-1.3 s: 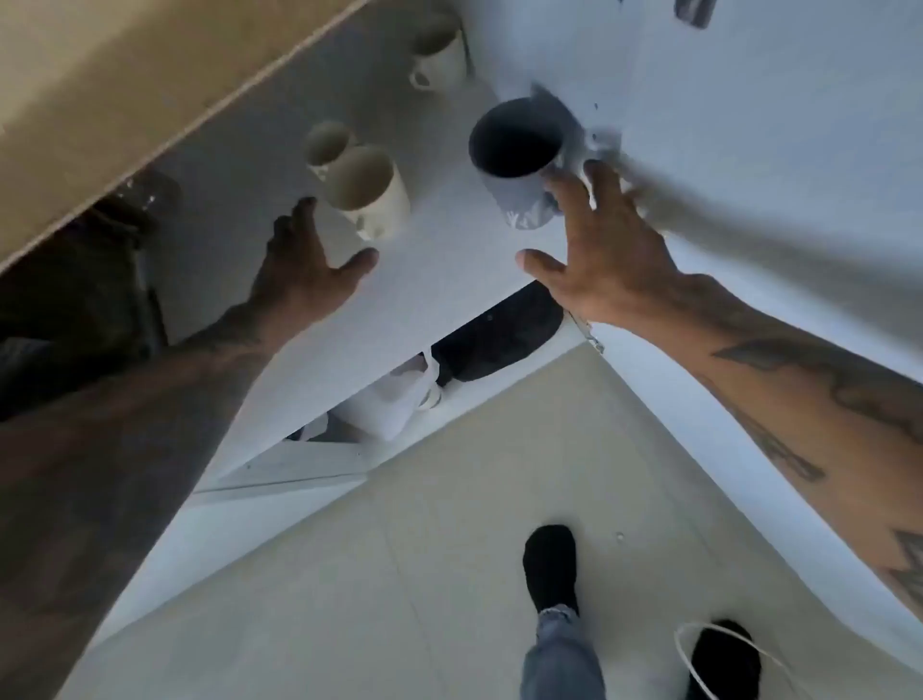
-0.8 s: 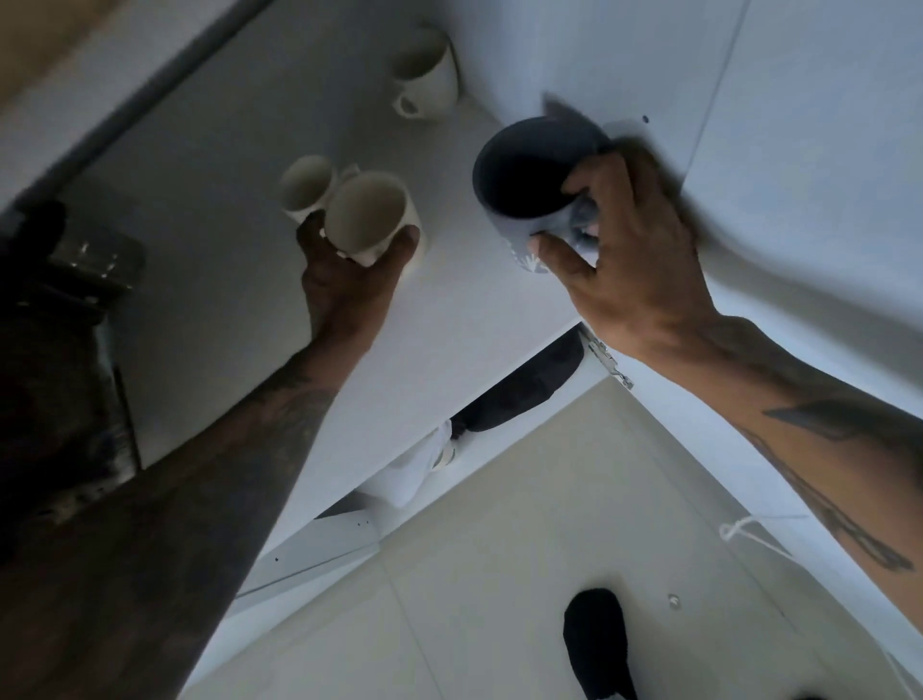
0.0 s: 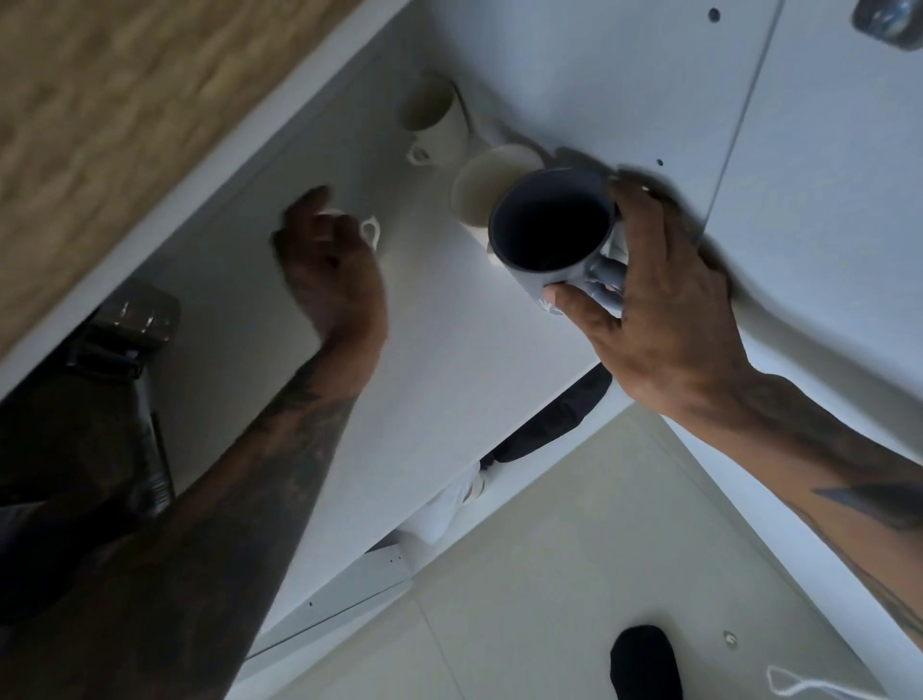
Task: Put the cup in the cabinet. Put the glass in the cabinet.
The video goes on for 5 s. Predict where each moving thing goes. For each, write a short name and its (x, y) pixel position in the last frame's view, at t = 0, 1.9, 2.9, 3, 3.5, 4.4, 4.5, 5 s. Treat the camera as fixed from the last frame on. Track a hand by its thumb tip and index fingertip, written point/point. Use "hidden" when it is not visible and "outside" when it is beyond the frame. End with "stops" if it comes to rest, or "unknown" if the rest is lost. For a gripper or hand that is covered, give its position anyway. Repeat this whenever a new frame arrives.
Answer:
dark grey mug: (555, 238) (519, 234) hidden hidden hidden hidden hidden hidden
small cream cup: (343, 231) (404, 156) hidden hidden hidden hidden hidden hidden
left hand: (325, 227)/(309, 214) (367, 377)/(380, 385) outside outside outside unknown
right hand: (552, 288)/(612, 186) (477, 374)/(498, 241) outside outside unknown

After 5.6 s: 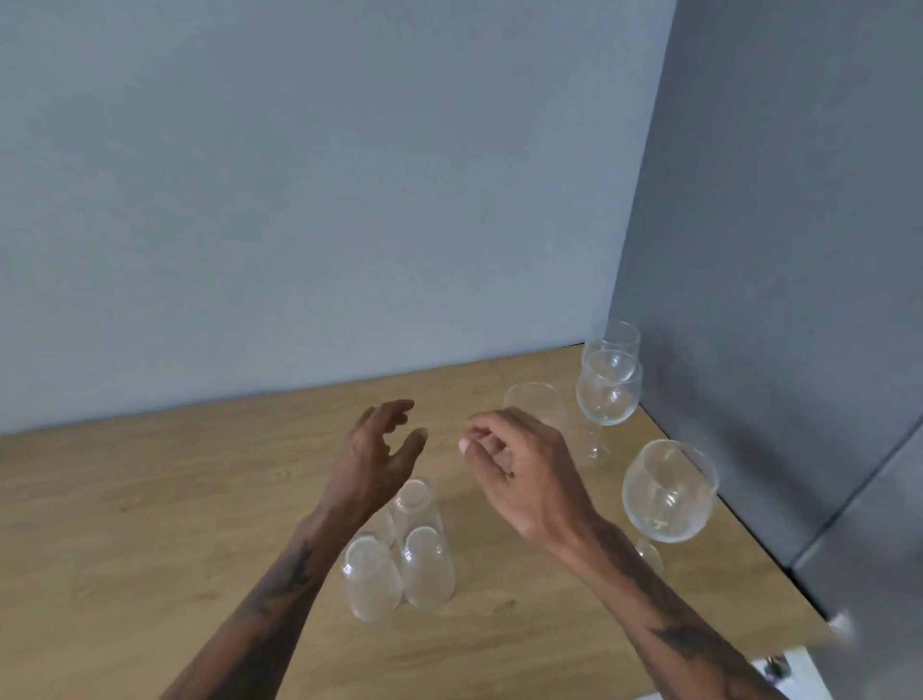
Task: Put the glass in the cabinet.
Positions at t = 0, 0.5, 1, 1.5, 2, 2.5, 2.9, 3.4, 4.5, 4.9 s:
ribbed clear tumbler: (371, 577) (371, 577) (371, 577) (371, 577) (371, 577) (371, 577) (371, 577) (368, 576) (394, 670) outside
ribbed clear tumbler: (427, 566) (427, 566) (427, 566) (427, 566) (427, 566) (427, 566) (427, 566) (426, 566) (459, 599) outside
wine glass: (534, 407) (526, 456) (524, 491) (525, 499) stops
wine glass: (668, 498) (630, 473) (582, 472) (589, 478) stops
wine glass: (607, 393) (607, 393) (607, 393) (611, 397) (496, 410) (492, 432) stops
wine glass: (611, 351) (611, 351) (611, 351) (617, 352) (576, 384) (558, 416) stops
left hand: (435, 431)/(417, 398) (562, 448)/(517, 391) (577, 477)/(517, 413) (654, 380)/(612, 352) (528, 397)/(490, 362) (515, 417)/(494, 381) (411, 410)/(407, 398) (380, 584)/(359, 538) (431, 680)/(373, 610) outside
right hand: (484, 434)/(485, 422) (627, 475)/(638, 423) (586, 472)/(588, 402) (624, 327)/(627, 299) (573, 377)/(572, 341) (561, 420)/(543, 374) (514, 371)/(515, 341) (407, 549)/(413, 514) (441, 672)/(462, 570) outside

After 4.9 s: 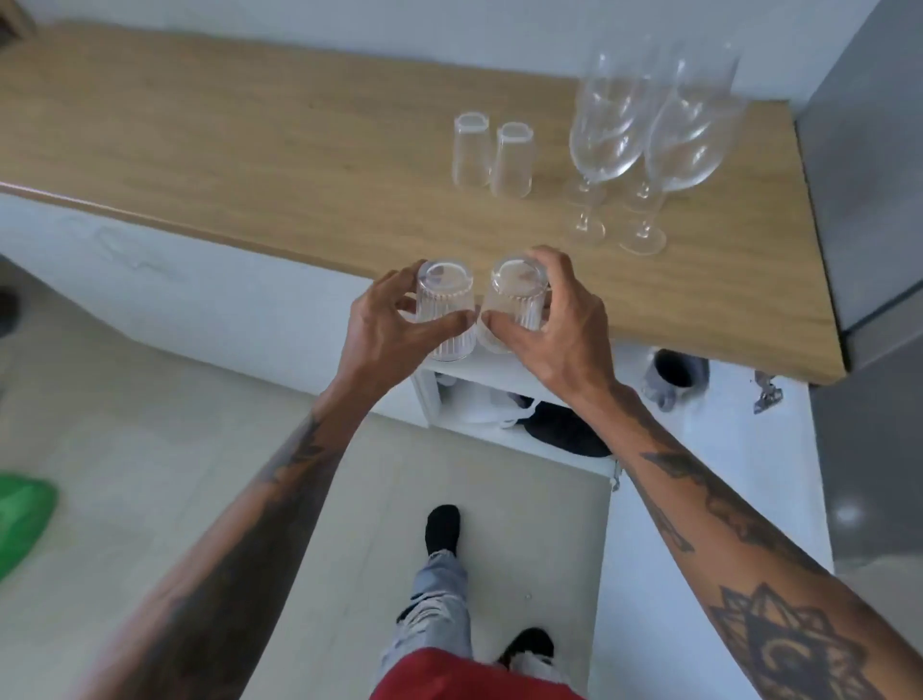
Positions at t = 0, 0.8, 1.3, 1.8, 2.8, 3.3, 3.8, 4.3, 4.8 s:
ribbed clear tumbler: (446, 306) (478, 308) (484, 306) hidden hidden (486, 303) stops
ribbed clear tumbler: (472, 149) (472, 149) (472, 149) (472, 149) (469, 150) (430, 232) (457, 357) (474, 331) (483, 329)
ribbed clear tumbler: (512, 159) (512, 159) (512, 159) (512, 159) (510, 153) (511, 239) (508, 364) (506, 338) (509, 343)
left hand: (470, 313)/(438, 264) (495, 311)/(483, 291) (499, 314)/(483, 291) (453, 325)/(457, 323) (489, 160)/(466, 129) (455, 252)/(422, 215) (475, 369)/(455, 340) (484, 343)/(471, 318) (460, 367)/(444, 338)
right hand: (487, 314)/(530, 257) (501, 313)/(525, 300) (503, 314)/(529, 291) (486, 322)/(493, 314) (488, 150)/(524, 127) (485, 245)/(526, 212) (491, 371)/(517, 345) (492, 341)/(517, 321) (503, 366)/(531, 347)

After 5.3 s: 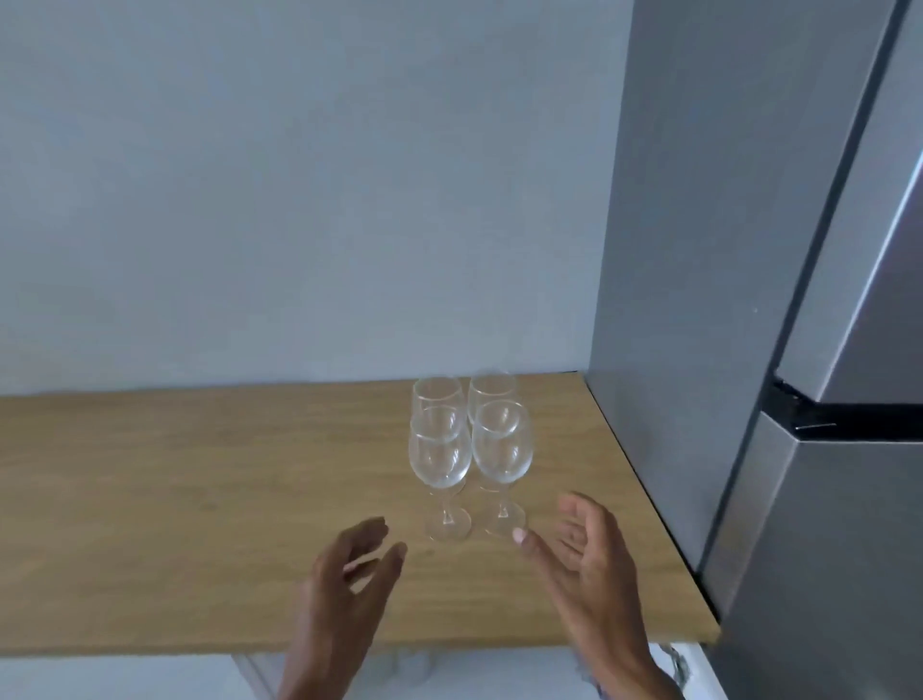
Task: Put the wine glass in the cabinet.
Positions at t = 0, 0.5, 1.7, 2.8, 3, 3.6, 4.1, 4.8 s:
wine glass: (440, 455) (443, 448) outside (471, 559) (470, 570) hidden hidden hidden
wine glass: (502, 450) (504, 447) outside (526, 555) (525, 571) hidden hidden hidden
wine glass: (438, 407) (438, 407) (438, 407) (438, 407) (438, 407) (438, 407) (438, 407) (461, 426)
wine glass: (492, 401) (492, 401) (492, 401) (492, 401) (492, 401) (492, 401) (492, 401) (513, 418)
left hand: (406, 553)/(395, 523) (467, 464)/(431, 402) outside (493, 580)/(452, 545) (490, 595)/(444, 561) outside/(433, 690) (376, 357)/(376, 369) (469, 419)/(426, 386)
right hand: (511, 533)/(548, 490) (470, 457)/(519, 398) outside (502, 575)/(543, 542) (504, 588)/(544, 556) (563, 674)/(614, 601) (794, 113)/(806, 31) (467, 412)/(505, 374)

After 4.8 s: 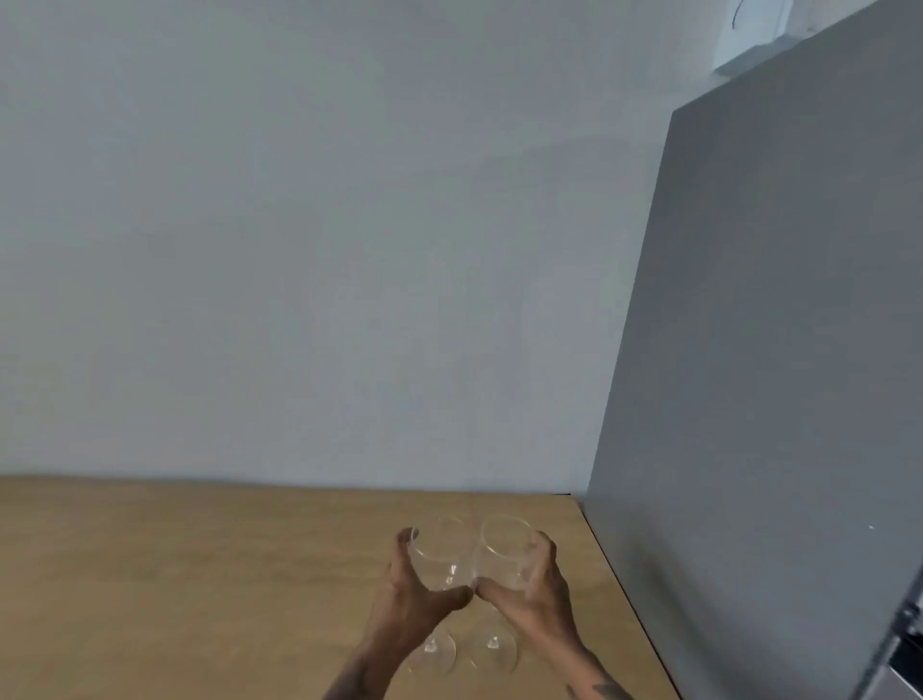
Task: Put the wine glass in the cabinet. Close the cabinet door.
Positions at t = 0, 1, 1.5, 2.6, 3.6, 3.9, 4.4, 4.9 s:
wine glass: (441, 566) outside outside outside outside outside outside hidden
wine glass: (506, 563) outside outside outside outside outside outside hidden
left hand: (476, 600)/(417, 536) outside outside outside unknown
right hand: (473, 590)/(519, 533) outside outside outside outside outside outside outside

